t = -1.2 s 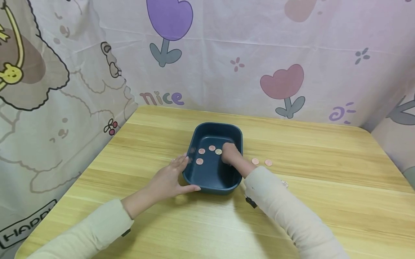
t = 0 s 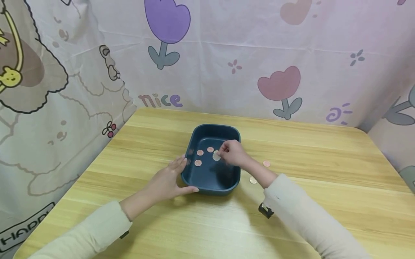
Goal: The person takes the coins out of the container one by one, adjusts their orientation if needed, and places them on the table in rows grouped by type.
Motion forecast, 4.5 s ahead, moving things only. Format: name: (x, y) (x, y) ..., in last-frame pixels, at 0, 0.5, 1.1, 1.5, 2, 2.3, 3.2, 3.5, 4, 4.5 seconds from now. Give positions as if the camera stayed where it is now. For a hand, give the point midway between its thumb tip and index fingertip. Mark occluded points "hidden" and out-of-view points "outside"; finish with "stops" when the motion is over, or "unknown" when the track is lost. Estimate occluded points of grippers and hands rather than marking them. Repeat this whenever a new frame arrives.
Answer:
silver coin: (217, 157) (232, 154) (263, 163) (283, 171) (297, 186) stops
right hand: (214, 155) (232, 154) (263, 164) (283, 173) (299, 189) (301, 190) (277, 158) (252, 153) (217, 150) (196, 156)

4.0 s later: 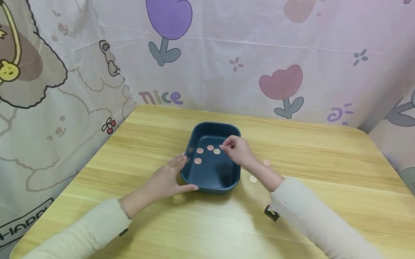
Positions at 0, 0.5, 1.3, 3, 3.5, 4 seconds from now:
copper coin: (198, 161) (198, 161) (198, 163) (245, 148) (269, 155) (279, 162)
right hand: (218, 148) (196, 154) (195, 163) (245, 149) (270, 156) (279, 163)

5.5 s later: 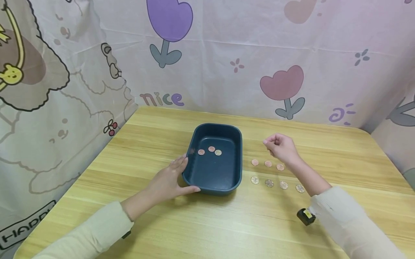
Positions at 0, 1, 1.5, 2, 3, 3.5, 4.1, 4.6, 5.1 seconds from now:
silver coin: (218, 153) (218, 153) (218, 152) (220, 155) (215, 153) (238, 152) (274, 163) (302, 177) (317, 190)
right hand: (262, 144) (211, 145) (213, 152) (216, 156) (213, 152) (237, 153) (274, 165) (302, 179) (317, 195)

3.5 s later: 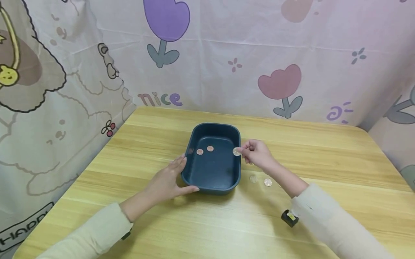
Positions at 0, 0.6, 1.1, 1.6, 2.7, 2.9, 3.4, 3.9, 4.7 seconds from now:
silver coin: (237, 152) (272, 162) (300, 175) (315, 189) stops
right hand: (236, 152) (273, 164) (300, 178) (315, 193) (307, 174) (297, 167) (270, 150) (243, 142) (208, 144)

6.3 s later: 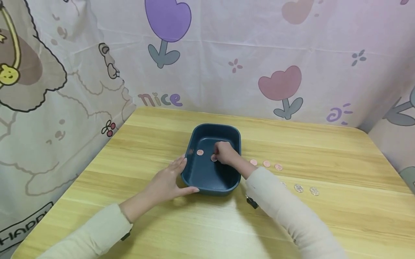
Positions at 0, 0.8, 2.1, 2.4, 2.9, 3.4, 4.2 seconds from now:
copper coin: (214, 158) (222, 150) (283, 162) (291, 165) (295, 170) (295, 169) hidden
right hand: (210, 157) (220, 150) (283, 163) (291, 166) (297, 174) (298, 171) (273, 156)

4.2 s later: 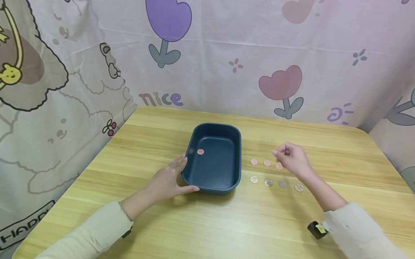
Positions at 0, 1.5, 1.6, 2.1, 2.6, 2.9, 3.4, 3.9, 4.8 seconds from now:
copper coin: (200, 152) (200, 152) (200, 152) (200, 152) (200, 158) (200, 162) (202, 168) stops
right hand: (273, 155) (202, 149) (200, 150) (198, 152) (195, 158) (195, 162) (198, 168) stops

